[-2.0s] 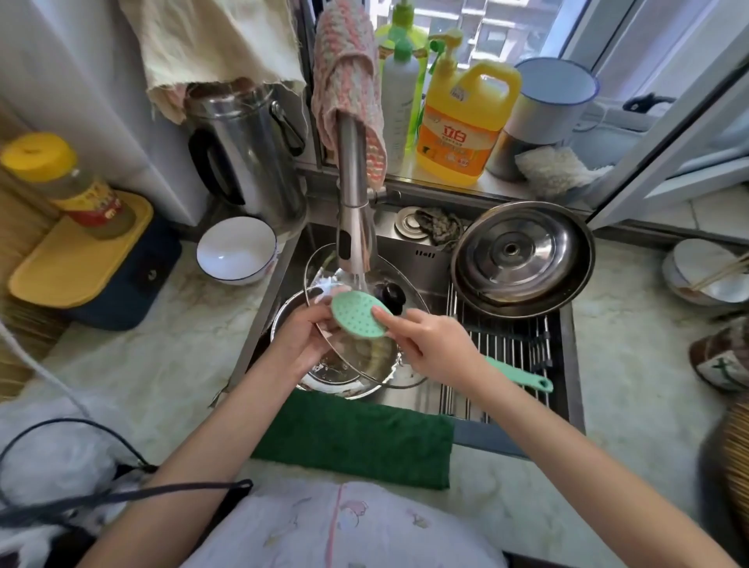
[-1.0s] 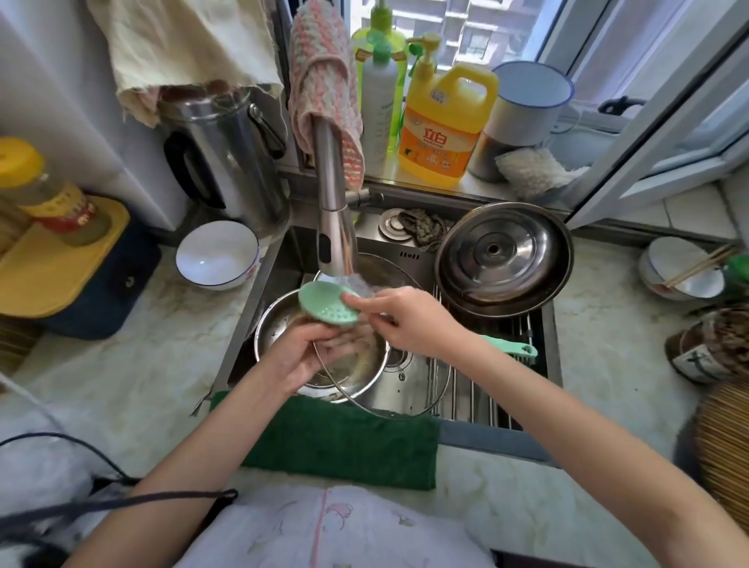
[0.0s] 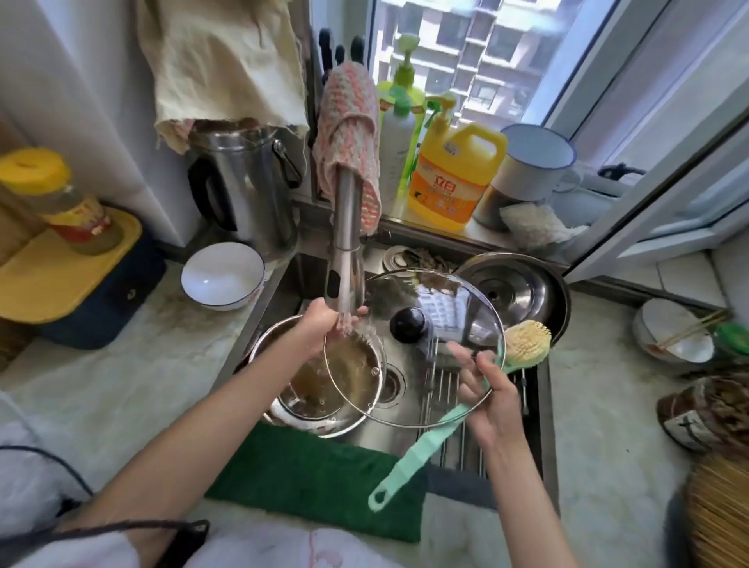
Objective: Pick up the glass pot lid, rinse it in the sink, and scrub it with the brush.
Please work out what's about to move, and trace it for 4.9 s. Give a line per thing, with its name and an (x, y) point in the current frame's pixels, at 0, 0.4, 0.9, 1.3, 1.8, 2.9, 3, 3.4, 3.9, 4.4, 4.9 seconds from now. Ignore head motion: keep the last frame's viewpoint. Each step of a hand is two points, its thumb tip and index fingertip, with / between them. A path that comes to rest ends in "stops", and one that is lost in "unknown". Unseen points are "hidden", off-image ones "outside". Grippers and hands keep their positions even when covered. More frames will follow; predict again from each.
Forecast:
glass pot lid with black knob: (414, 348) (433, 336) (425, 339) (408, 371) (420, 376) (330, 358) (329, 350) (376, 324) (426, 349) (422, 343) (404, 354)
mint green long-handled dish brush: (468, 404) (465, 391) (465, 393) (455, 425) (478, 428) (385, 428) (380, 419) (421, 389) (467, 411) (461, 397) (447, 411)
left hand: (342, 305)/(350, 311) (366, 323)/(360, 304) (336, 325)/(350, 337) (344, 324)/(352, 314) (387, 336)/(399, 313) (263, 287)/(271, 316) (261, 282)/(268, 310) (302, 270)/(313, 277) (373, 308)/(374, 284) (392, 330)/(394, 301) (332, 321)/(337, 321)
right hand: (473, 354)/(485, 367) (469, 350)/(492, 360) (466, 342)/(487, 352) (463, 379)/(475, 386) (476, 379)/(501, 391) (413, 367)/(392, 358) (408, 362)/(388, 351) (445, 334)/(426, 322) (486, 352)/(465, 342) (473, 341)/(459, 334) (461, 343)/(448, 347)

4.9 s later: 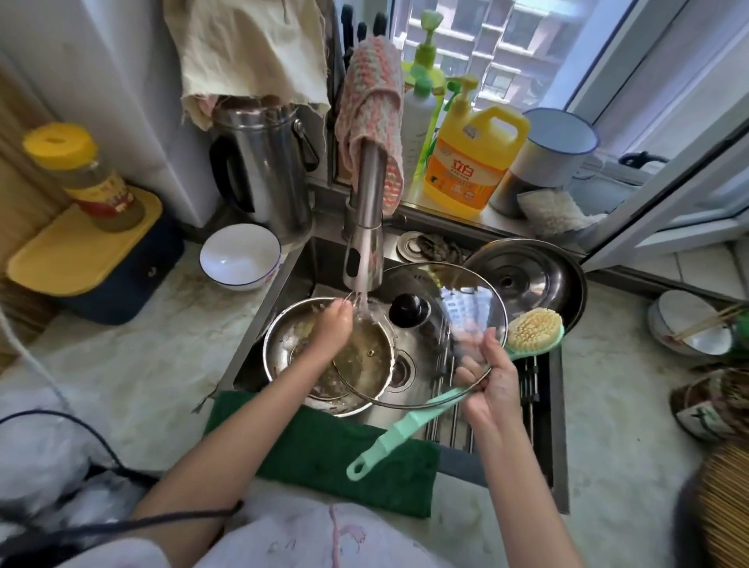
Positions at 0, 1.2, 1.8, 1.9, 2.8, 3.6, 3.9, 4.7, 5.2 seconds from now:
glass pot lid with black knob: (419, 335) (377, 292) (439, 324) (442, 324) (425, 303) (381, 346) (341, 332) (343, 312) (336, 302)
mint green long-handled dish brush: (462, 390) (408, 347) (489, 369) (490, 368) (477, 383) (419, 357) (436, 344) (479, 373) (435, 387)
left hand: (348, 301)/(353, 302) (298, 258)/(314, 257) (381, 301)/(378, 279) (403, 313)/(406, 281) (415, 292)/(431, 306) (343, 367)/(361, 327) (310, 366)/(324, 320) (311, 347)/(319, 301) (309, 339)/(312, 292)
right hand: (478, 324)/(464, 328) (439, 305)/(426, 302) (494, 318)/(478, 317) (498, 317)/(482, 315) (436, 356)/(445, 353) (382, 336)/(370, 302) (401, 320)/(381, 292) (434, 341)/(413, 317) (392, 358)/(374, 334)

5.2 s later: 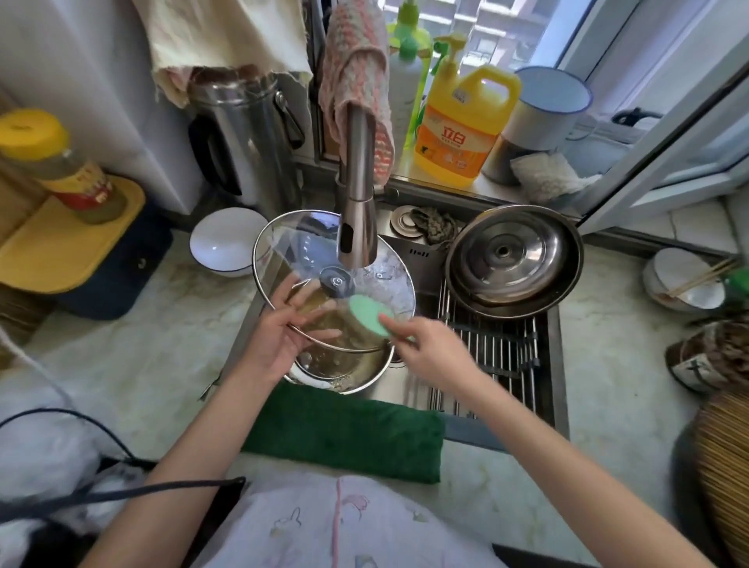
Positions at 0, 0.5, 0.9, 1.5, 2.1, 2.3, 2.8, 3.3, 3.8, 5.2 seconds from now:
glass pot lid with black knob: (334, 281) (332, 281) (381, 292) (404, 298) (414, 325) (408, 324) (405, 330) (371, 318) (396, 279) (376, 280)
mint green long-handled dish brush: (439, 358) (438, 369) (462, 372) (468, 390) (478, 406) (472, 398) (474, 399) (437, 394) (423, 358) (425, 356)
left hand: (309, 320)/(308, 273) (314, 316)/(303, 275) (329, 330)/(347, 299) (347, 310)/(360, 288) (397, 282)/(395, 247) (442, 329)/(464, 301) (441, 315)/(461, 286) (433, 307)/(432, 273) (340, 310)/(340, 269) (312, 280)/(286, 250)
right hand: (394, 333)/(375, 310) (404, 350)/(389, 320) (456, 296)/(437, 313) (463, 307)/(437, 309) (473, 332)/(458, 337) (464, 330)/(452, 331) (464, 330)/(452, 334) (430, 321)/(418, 318) (445, 297)/(427, 303) (424, 289)/(410, 288)

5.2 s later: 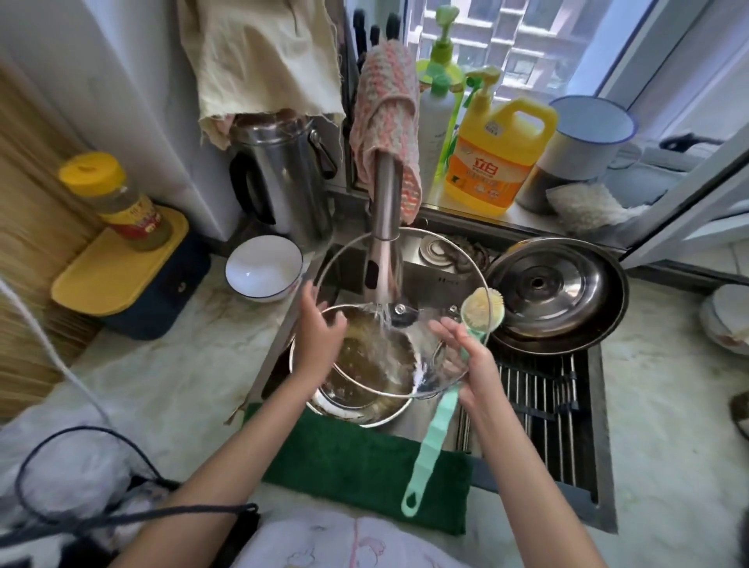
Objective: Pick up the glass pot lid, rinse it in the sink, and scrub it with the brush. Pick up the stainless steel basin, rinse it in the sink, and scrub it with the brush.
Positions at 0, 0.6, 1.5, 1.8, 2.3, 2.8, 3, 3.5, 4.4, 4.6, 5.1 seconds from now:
glass pot lid with black knob: (401, 313) (488, 330) (558, 310) (555, 307) (546, 307) stops
mint green long-handled dish brush: (451, 396) (564, 388) (645, 288) (631, 269) (615, 264) (608, 261) (622, 272) (572, 372) (493, 408) (468, 406) (425, 418)
left hand: (338, 310)/(314, 280) (391, 345)/(385, 302) (424, 360)/(434, 347) (426, 360)/(436, 349) (445, 360)/(453, 349) (487, 307)/(478, 280) (469, 296)/(476, 287) (472, 295)/(474, 278) (321, 384)/(284, 353) (330, 384)/(287, 353) (298, 377)/(282, 363)
right hand: (451, 324)/(437, 323) (539, 323)/(528, 323) (574, 287)/(584, 280) (572, 266)/(596, 254) (567, 264)/(581, 243) (575, 266)/(572, 238) (578, 271)/(568, 238) (548, 351)/(539, 337) (462, 387)/(455, 393) (441, 377)/(440, 391) (406, 385)/(411, 395)

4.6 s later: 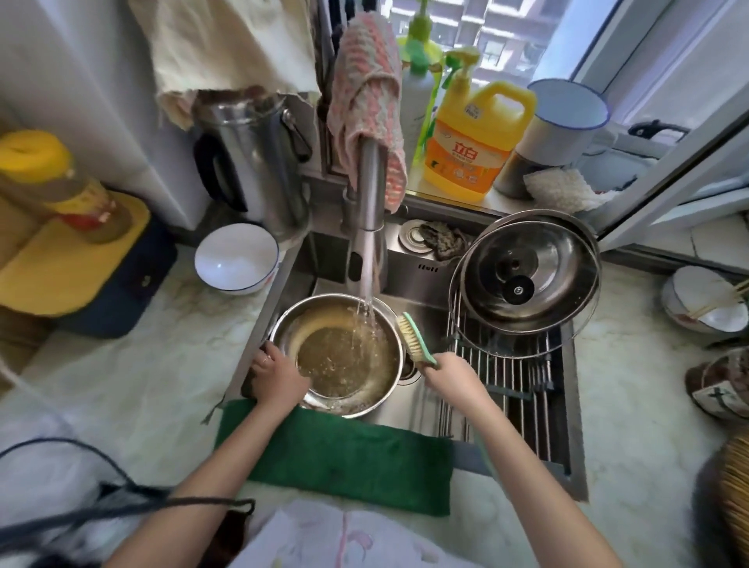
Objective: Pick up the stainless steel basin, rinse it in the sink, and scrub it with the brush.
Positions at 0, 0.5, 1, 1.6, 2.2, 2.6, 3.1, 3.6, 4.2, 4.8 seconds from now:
mint green long-handled dish brush: (451, 392) (409, 406) (424, 386) (467, 357) (419, 249) (455, 268) (436, 360) (442, 379) (419, 320) (455, 327)
stainless steel basin: (335, 355) (338, 355) (347, 352) (355, 336) (349, 344) (355, 349) (369, 358) (355, 353) (368, 368) (357, 362)
left hand: (311, 377)/(266, 347) (278, 372)/(261, 358) (304, 383)/(288, 364) (300, 388)/(317, 363) (301, 397)/(313, 378) (306, 398)/(323, 378) (315, 402)/(333, 382) (302, 402)/(321, 383) (309, 405)/(331, 393) (310, 397)/(319, 377)
right hand: (424, 366)/(424, 379) (389, 374)/(394, 384) (409, 362)/(408, 361) (440, 336)/(437, 344) (405, 212)/(393, 208) (402, 244)/(405, 221) (383, 347)/(365, 328) (377, 377)/(350, 368) (370, 327)/(340, 318) (398, 321)/(375, 310)

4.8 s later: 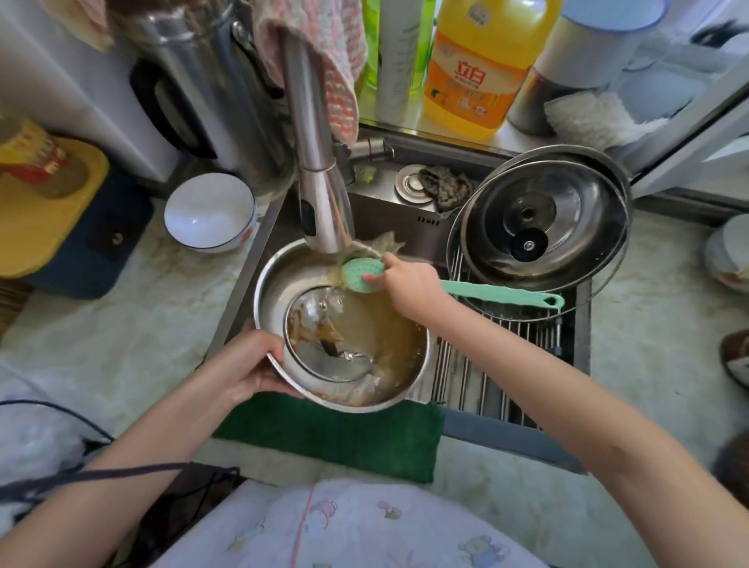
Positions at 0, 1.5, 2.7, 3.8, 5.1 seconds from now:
mint green long-handled dish brush: (451, 288) (476, 343) (435, 314) (425, 344) (494, 314)
stainless steel basin: (342, 324) (359, 293) (346, 287) (377, 293) (356, 301)
left hand: (279, 364)/(294, 341) (301, 335)/(292, 271) (288, 358)/(303, 330) (310, 367)/(331, 335) (308, 351)/(315, 309)
right hand: (386, 281)/(361, 269) (427, 295)/(439, 260) (362, 346)/(371, 348) (351, 323)/(340, 315) (436, 298)/(428, 293)

